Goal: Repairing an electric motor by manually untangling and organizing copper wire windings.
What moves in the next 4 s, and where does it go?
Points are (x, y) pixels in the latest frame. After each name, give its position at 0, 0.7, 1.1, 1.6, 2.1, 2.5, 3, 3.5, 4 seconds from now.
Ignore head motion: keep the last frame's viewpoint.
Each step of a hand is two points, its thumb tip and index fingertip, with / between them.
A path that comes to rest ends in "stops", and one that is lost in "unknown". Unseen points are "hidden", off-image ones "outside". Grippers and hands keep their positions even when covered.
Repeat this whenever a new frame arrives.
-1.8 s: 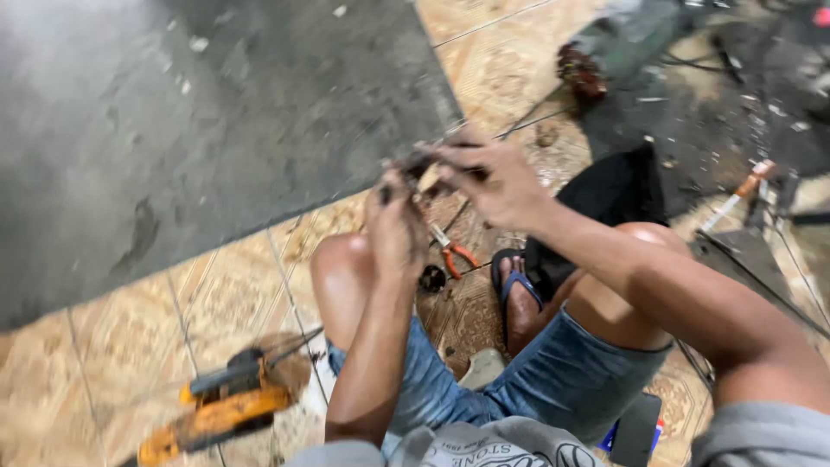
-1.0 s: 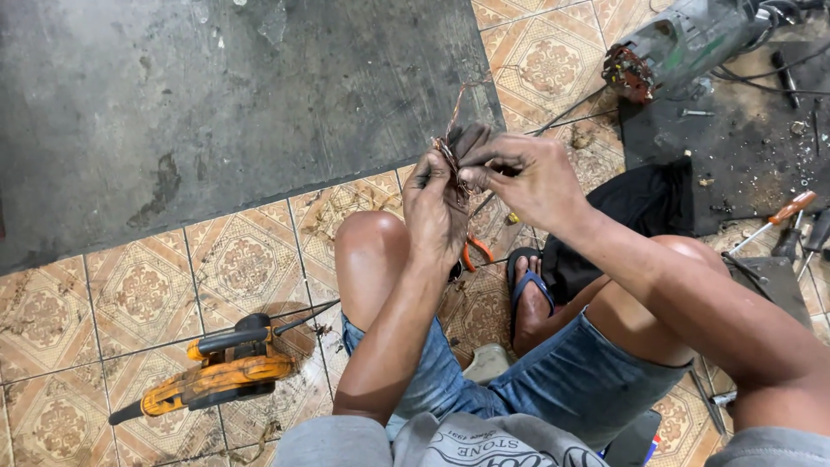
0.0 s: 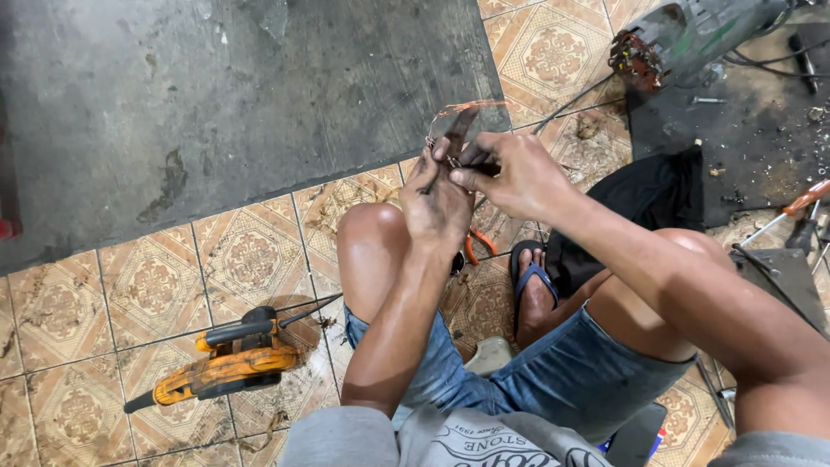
bundle of copper winding wire: (449, 156) (446, 158) (456, 159) (447, 153) (435, 161) (441, 152) (442, 161) (468, 169) (488, 194)
left hand: (424, 148)/(434, 157) (428, 133)/(441, 138) (430, 141)/(451, 142) (426, 146)/(430, 145) (406, 147)/(429, 150) (412, 141)/(440, 136) (409, 141)/(429, 150) (475, 171)/(473, 184) (484, 193)/(507, 198)
right hand: (455, 181)/(458, 169) (458, 176)/(456, 169) (466, 179)/(467, 181) (467, 169)/(460, 178) (457, 191)/(457, 189) (475, 187)/(473, 202) (479, 186)/(476, 182) (493, 156)/(462, 154) (502, 174)/(503, 175)

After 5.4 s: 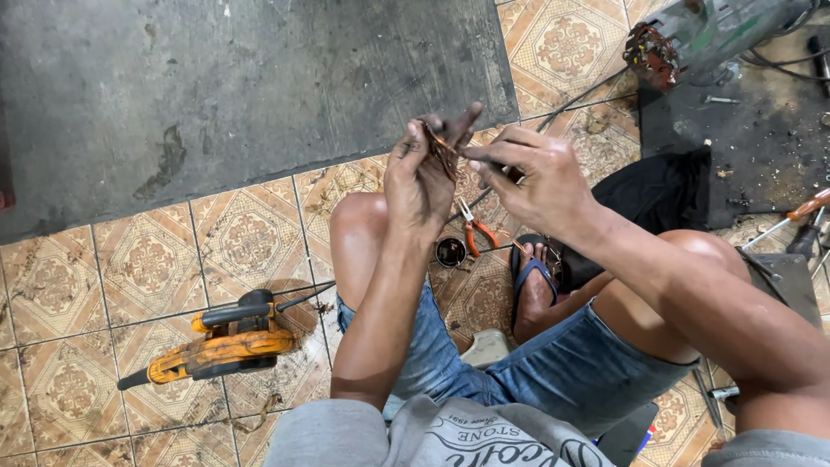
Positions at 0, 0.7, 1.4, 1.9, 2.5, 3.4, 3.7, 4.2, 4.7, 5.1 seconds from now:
bundle of copper winding wire: (444, 152) (434, 153) (444, 159) (444, 158) (457, 159) (431, 170) (469, 169) (491, 179) (503, 177) (508, 169)
left hand: (416, 121)/(436, 122) (379, 145)/(420, 134) (397, 133)/(422, 152) (398, 141)/(421, 153) (420, 142)/(453, 144) (378, 117)/(391, 140) (443, 126)/(461, 135) (475, 143)/(485, 179) (497, 162)/(498, 199) (498, 158)/(503, 194)
right hand: (473, 161)/(465, 160) (461, 167)/(457, 158) (468, 173)/(465, 172) (463, 169)/(468, 168) (497, 176)/(475, 168) (475, 188)/(464, 178) (498, 202)/(493, 192) (494, 181)/(501, 151) (498, 200)/(500, 156) (512, 176)/(504, 162)

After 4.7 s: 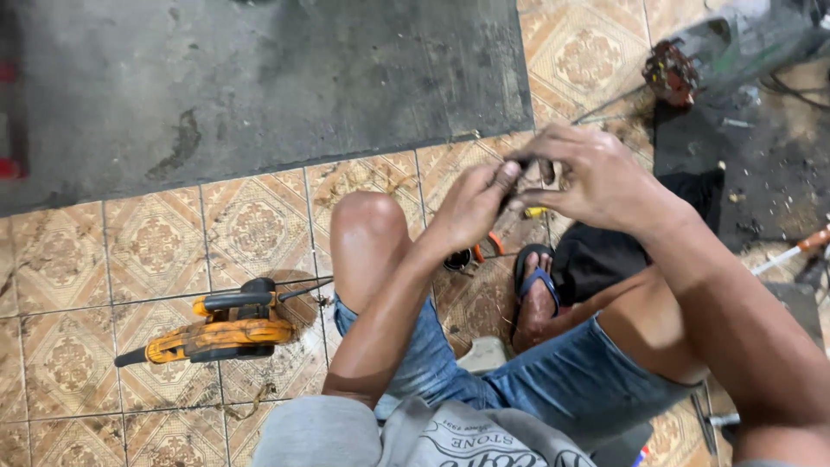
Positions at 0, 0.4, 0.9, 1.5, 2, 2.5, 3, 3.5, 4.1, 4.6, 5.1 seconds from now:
bundle of copper winding wire: (516, 182) (522, 174) (511, 171) (508, 177) (513, 181) (502, 192) (534, 184) (538, 177) (536, 182) (532, 167) (530, 170)
left hand: (512, 166)/(509, 203) (514, 162)/(515, 199) (496, 158)/(497, 211) (489, 147)/(511, 201) (493, 143)/(540, 175) (505, 178)/(504, 192) (525, 162)/(528, 215) (503, 173)/(500, 207) (520, 181)/(531, 206) (507, 163)/(514, 190) (517, 171)/(516, 203)
right hand: (511, 204)/(515, 160) (526, 181)/(518, 167) (510, 182)/(519, 166) (517, 190)/(510, 162) (525, 175)/(516, 157) (505, 186)/(512, 171) (528, 191)/(521, 173) (541, 193)/(528, 153) (546, 172)/(534, 162) (536, 164)/(525, 139) (534, 178)/(524, 162)

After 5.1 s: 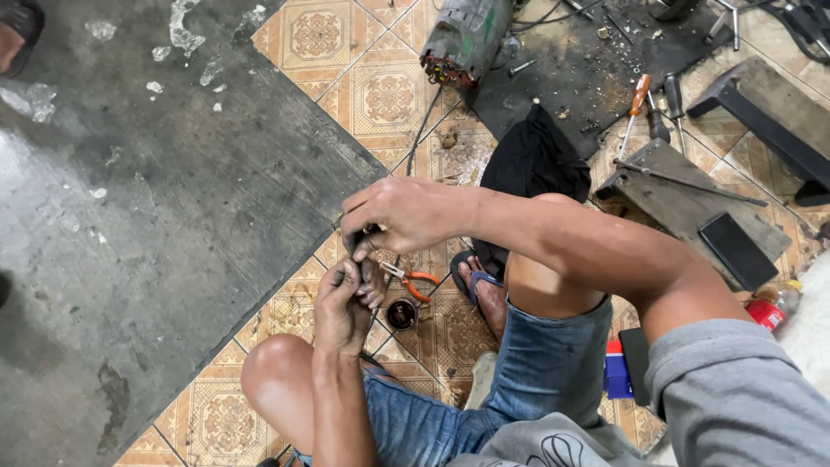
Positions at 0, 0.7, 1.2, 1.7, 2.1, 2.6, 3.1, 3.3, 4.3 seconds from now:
bundle of copper winding wire: (355, 249) (330, 247) (321, 252) (346, 249) (338, 247) (299, 264) (292, 280) (292, 281) (299, 298)
left hand: (349, 254)/(371, 274) (315, 257)/(343, 259) (300, 261)/(328, 272) (348, 261)/(350, 255) (319, 253)/(347, 265) (276, 261)/(299, 262) (254, 275)/(280, 259) (247, 281)/(272, 271) (257, 291)/(272, 293)
right hand: (356, 257)/(342, 249) (333, 240)/(318, 229) (329, 247)/(309, 240) (351, 235)/(323, 238) (348, 238)/(331, 243) (322, 257)/(311, 253) (312, 280)/(294, 269) (313, 287)/(306, 275) (321, 297)/(316, 296)

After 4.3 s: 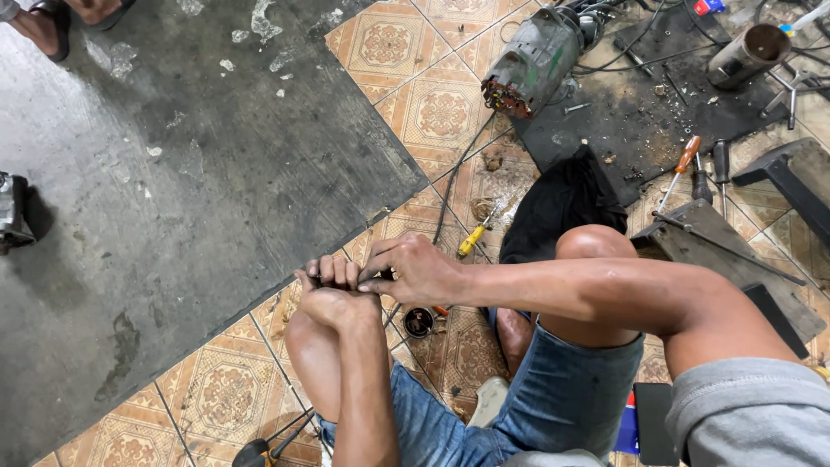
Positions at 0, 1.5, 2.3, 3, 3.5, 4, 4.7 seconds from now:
bundle of copper winding wire: (340, 283) (338, 268) (373, 263) (397, 266) (409, 259) (417, 255) (408, 262)
left hand: (297, 270)/(313, 274) (309, 238)/(338, 255) (349, 232)/(367, 263) (378, 239)/(404, 266) (398, 248)/(417, 270) (391, 254)/(422, 277) (361, 254)/(410, 273)
right hand: (365, 285)/(361, 283) (395, 277)/(375, 257) (398, 297)/(389, 251) (402, 279)/(377, 255) (414, 273)/(388, 237) (416, 284)/(386, 230) (408, 272)/(389, 252)

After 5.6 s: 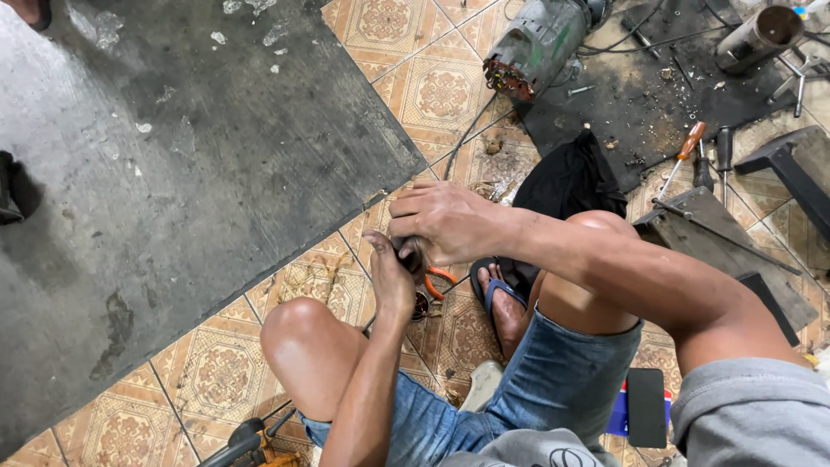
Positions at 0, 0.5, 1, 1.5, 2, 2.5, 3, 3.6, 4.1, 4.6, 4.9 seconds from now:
bundle of copper winding wire: (403, 249) (404, 248) (410, 250) (411, 229) (408, 227) (408, 229) (412, 231) (411, 229) (419, 225) (415, 227) (399, 229)
left hand: (371, 227)/(420, 254) (368, 232)/(413, 249) (373, 240)/(417, 271) (392, 223)/(415, 247) (388, 220)/(409, 240) (383, 224)/(406, 245) (391, 224)/(413, 256) (395, 225)/(417, 251) (411, 222)/(432, 240) (407, 228)/(430, 242) (390, 224)/(411, 241)
right hand: (397, 258)/(393, 241) (419, 231)/(388, 242) (407, 252)/(394, 244) (401, 246)/(394, 206) (396, 221)/(397, 212) (393, 227)/(392, 217) (395, 225)/(392, 221) (394, 219)/(393, 219) (406, 222)/(396, 225) (406, 231)/(410, 218) (405, 203)/(405, 199)

